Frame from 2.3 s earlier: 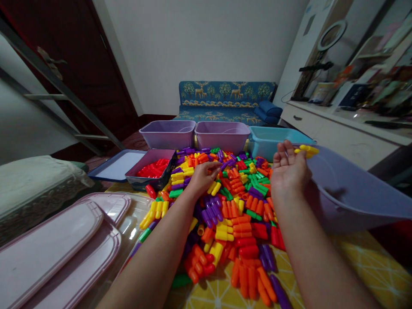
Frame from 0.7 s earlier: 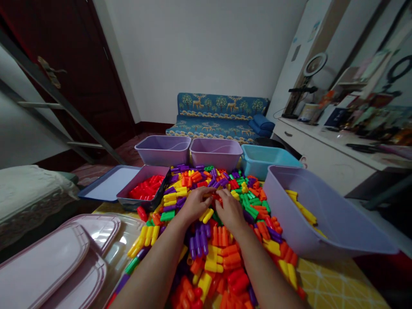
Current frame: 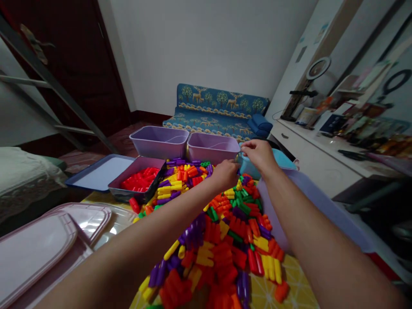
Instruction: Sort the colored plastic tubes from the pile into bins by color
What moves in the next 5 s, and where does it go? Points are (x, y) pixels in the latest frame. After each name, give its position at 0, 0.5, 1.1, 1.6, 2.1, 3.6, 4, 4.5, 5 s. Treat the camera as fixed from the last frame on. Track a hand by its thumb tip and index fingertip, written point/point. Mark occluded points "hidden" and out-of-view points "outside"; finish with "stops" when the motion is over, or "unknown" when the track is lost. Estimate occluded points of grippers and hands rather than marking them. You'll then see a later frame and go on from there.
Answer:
orange tube block: hidden hidden hidden (251, 157) (222, 149) (222, 149) hidden hidden hidden
left hand: (236, 175)/(240, 170) (243, 172)/(251, 159) (239, 176)/(253, 165) (241, 174)/(252, 162) unknown
right hand: (243, 148)/(240, 147) (259, 158)/(260, 162) (253, 163)/(248, 157) (247, 162)/(252, 160) (216, 148)/(219, 151) (221, 148)/(223, 146) (219, 161)/(223, 156) (210, 195)/(214, 186) (209, 195)/(212, 185)

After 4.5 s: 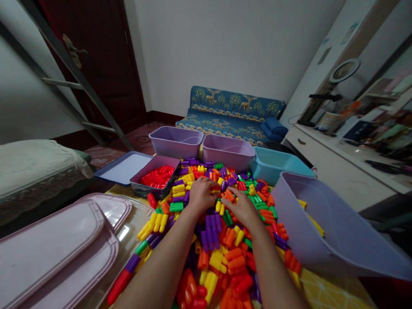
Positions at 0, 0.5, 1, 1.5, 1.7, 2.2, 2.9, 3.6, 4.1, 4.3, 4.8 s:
green tube block: hidden hidden hidden (229, 204) (234, 195) (229, 194) (228, 198) (228, 198) (236, 190) (254, 176) (270, 158)
left hand: (217, 192)/(220, 188) (224, 186)/(228, 184) (213, 185)/(216, 187) (217, 188)/(218, 184) (222, 191)/(222, 185) (222, 195)/(227, 190) (222, 192)/(231, 192) (221, 193)/(231, 192) (223, 196)/(232, 187) (222, 197)/(230, 187) (223, 196)/(229, 187)
right hand: (223, 197)/(227, 188) (222, 197)/(225, 187) (233, 214)/(227, 207) (229, 208)/(226, 194) (229, 197)/(233, 188) (227, 196)/(227, 191) (227, 199)/(225, 198) (227, 200)/(225, 198) (236, 190)/(238, 182) (256, 177)/(257, 170) (259, 162)/(272, 156)

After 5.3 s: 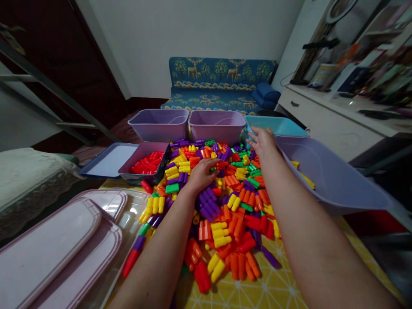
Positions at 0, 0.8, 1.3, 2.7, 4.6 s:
yellow tube block: hidden (237, 171) (310, 145) hidden hidden
left hand: (217, 171)/(222, 161) (217, 171)/(222, 161) (217, 171)/(222, 162) (192, 165)/(184, 154) unknown
right hand: (251, 128)/(262, 124) (235, 174)/(235, 171) (305, 145)/(299, 139) (215, 172)/(215, 162) (217, 172)/(216, 163)

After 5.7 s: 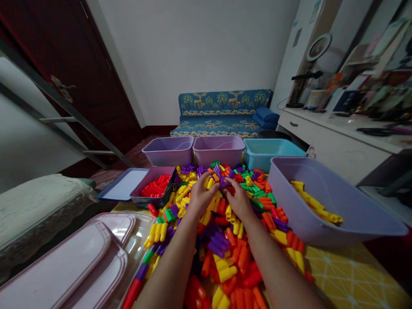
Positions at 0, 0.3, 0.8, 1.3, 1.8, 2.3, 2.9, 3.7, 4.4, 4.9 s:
yellow tube block: hidden hidden (216, 187) (220, 186) (279, 168) hidden hidden hidden hidden hidden
purple tube block: hidden hidden hidden hidden hidden hidden (213, 182) (206, 179) (198, 175) (183, 151)
right hand: (225, 190)/(223, 179) (222, 188)/(218, 177) (226, 187)/(225, 181) (221, 188)/(217, 183) (270, 170)/(270, 168) (237, 180)/(236, 177) (218, 196)/(213, 178) (223, 189)/(221, 180) (215, 191)/(211, 180) (189, 159)/(187, 147)

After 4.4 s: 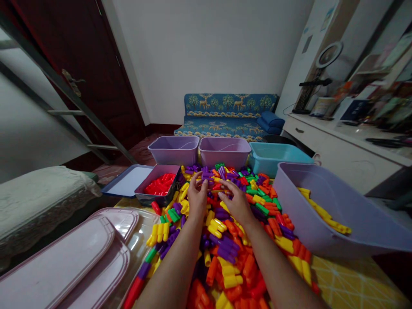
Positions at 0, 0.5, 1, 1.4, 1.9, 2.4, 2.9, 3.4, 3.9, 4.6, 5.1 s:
purple tube block: (204, 175) (189, 150) hidden hidden hidden hidden hidden hidden hidden hidden hidden
yellow tube block: hidden hidden hidden hidden hidden hidden hidden hidden (209, 193) (207, 189) (243, 179)
left hand: (208, 180)/(203, 173) (189, 152)/(185, 145) (203, 177)/(203, 171) (195, 225)/(200, 200) (212, 209)/(217, 186) (211, 206)/(216, 188) (209, 196)/(208, 183) (201, 187)/(207, 181) (207, 201)/(212, 187) (207, 200)/(215, 184) (213, 197)/(216, 185)
right hand: (220, 192)/(217, 181) (196, 159)/(193, 146) (213, 184)/(210, 179) (220, 211)/(220, 191) (218, 200)/(219, 186) (219, 199)/(218, 187) (224, 192)/(224, 182) (210, 212)/(213, 211) (217, 207)/(210, 203) (212, 199)/(213, 191) (243, 180)/(244, 175)

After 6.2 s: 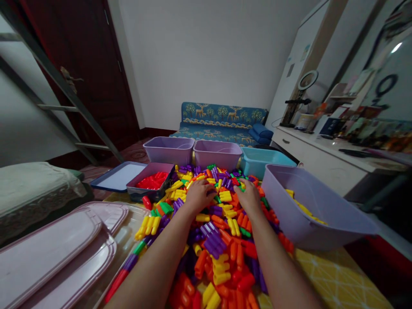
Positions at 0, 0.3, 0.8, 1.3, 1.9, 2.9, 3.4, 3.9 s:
yellow tube block: hidden hidden hidden hidden hidden (212, 203) (215, 197) (279, 170)
left hand: (215, 192)/(215, 191) (212, 194)/(213, 189) (213, 183)/(213, 182) (209, 189)/(212, 184) (210, 187)/(212, 182) (206, 182)/(209, 179) (209, 184)/(210, 181) (208, 189)/(215, 185)
right hand: (235, 186)/(239, 180) (230, 194)/(228, 183) (220, 194)/(213, 182) (235, 197)/(238, 192) (228, 197)/(223, 188) (224, 189)/(224, 183) (216, 199)/(217, 194) (272, 172)/(281, 167)

